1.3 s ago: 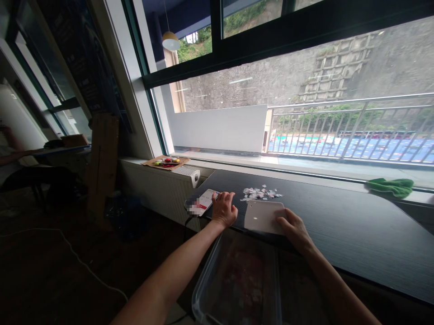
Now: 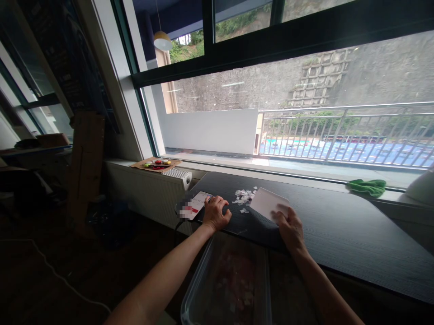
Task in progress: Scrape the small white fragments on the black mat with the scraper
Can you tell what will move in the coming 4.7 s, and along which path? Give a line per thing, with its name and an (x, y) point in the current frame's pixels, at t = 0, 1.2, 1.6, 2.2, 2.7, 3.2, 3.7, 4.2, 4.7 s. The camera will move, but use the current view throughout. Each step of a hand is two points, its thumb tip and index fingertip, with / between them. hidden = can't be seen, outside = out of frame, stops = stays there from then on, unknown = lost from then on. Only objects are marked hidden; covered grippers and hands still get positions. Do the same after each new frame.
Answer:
white plastic scraper: (269, 205) (263, 213) (260, 212) (255, 213) (250, 216) stops
right hand: (276, 211)/(276, 206) (276, 215)/(271, 213) (273, 215)/(269, 214) (265, 215)/(264, 212) (261, 218)/(259, 216) (265, 219)/(261, 218) (264, 219)/(261, 217) (260, 219)/(258, 217) (264, 217)/(260, 214)

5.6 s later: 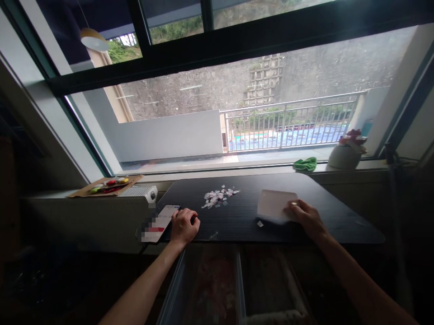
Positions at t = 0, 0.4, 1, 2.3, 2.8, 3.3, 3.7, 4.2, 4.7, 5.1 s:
white plastic scraper: (277, 205) (276, 210) (272, 218) (271, 209) (269, 204) (240, 194) (233, 196) (226, 206) (235, 211) (231, 210)
pile of small white fragments: (219, 197) (219, 197) (219, 197) (219, 197) (219, 197) (219, 197) (209, 199) stops
right hand: (290, 206)/(287, 205) (290, 207)/(286, 208) (283, 211)/(281, 212) (281, 209)/(280, 208) (277, 204)/(277, 204) (245, 195)/(247, 196) (237, 197)/(239, 199) (235, 204)/(235, 205) (244, 207)/(243, 209) (239, 209)/(239, 210)

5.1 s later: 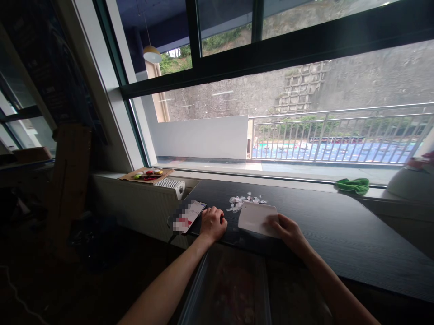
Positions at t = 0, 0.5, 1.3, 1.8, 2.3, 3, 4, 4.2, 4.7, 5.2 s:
white plastic scraper: (258, 219) (260, 222) (255, 221) (250, 223) (251, 226) (267, 202) (259, 200) (267, 200) (273, 199) (278, 209)
right hand: (269, 220)/(266, 221) (270, 220)/(268, 222) (265, 218)/(262, 218) (260, 222)/(259, 226) (263, 222)/(260, 224) (276, 204)/(273, 200) (268, 202)/(264, 199) (275, 202)/(271, 200) (282, 201)/(278, 198) (289, 212)/(286, 210)

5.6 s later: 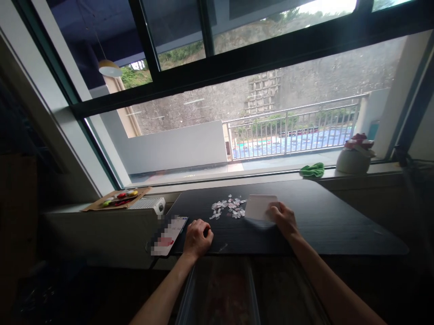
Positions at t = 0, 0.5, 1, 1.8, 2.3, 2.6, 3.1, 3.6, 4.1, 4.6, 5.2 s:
white plastic scraper: (261, 209) (260, 208) (260, 210) (264, 209) (270, 210) (266, 212) (260, 214) (258, 230) (258, 224) (252, 233) (256, 224)
right hand: (272, 207)/(268, 208) (272, 206)/(268, 207) (271, 207)/(269, 209) (276, 209)/(273, 207) (281, 211)/(277, 208) (277, 211)/(275, 209) (271, 212)/(268, 210) (271, 229)/(268, 228) (269, 223)/(267, 221) (262, 228)/(260, 227) (267, 222)/(266, 220)

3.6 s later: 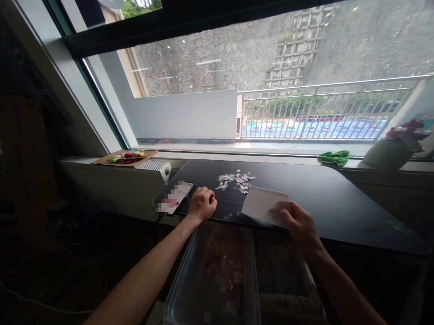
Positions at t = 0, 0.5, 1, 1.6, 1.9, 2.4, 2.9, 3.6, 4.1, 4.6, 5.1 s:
white plastic scraper: (265, 206) (266, 200) (259, 207) (264, 200) (279, 189) (273, 192) (276, 197) (268, 209) (268, 200) (284, 205) (280, 205)
right hand: (280, 207)/(276, 205) (279, 201)/(276, 199) (271, 205)/(268, 204) (278, 200)/(276, 197) (289, 193)/(289, 191) (284, 195)/(284, 193) (289, 199)/(286, 195) (281, 211)/(278, 210) (282, 204)/(281, 201) (300, 204)/(295, 202) (294, 200)/(289, 199)

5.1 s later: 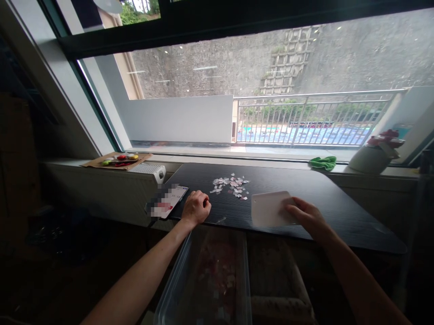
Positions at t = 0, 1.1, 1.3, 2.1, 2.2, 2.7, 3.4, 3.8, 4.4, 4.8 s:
white plastic scraper: (272, 209) (259, 192) (262, 187) (263, 199) (260, 200) (248, 202) (244, 212) (266, 194) (262, 196) (254, 195)
right hand: (285, 203)/(280, 202) (270, 190)/(268, 190) (270, 187)/(269, 187) (273, 199)/(270, 198) (269, 201)/(267, 199) (259, 200)/(258, 199) (258, 206)/(256, 204) (275, 196)/(275, 193) (272, 194)/(270, 193) (263, 194)/(264, 195)

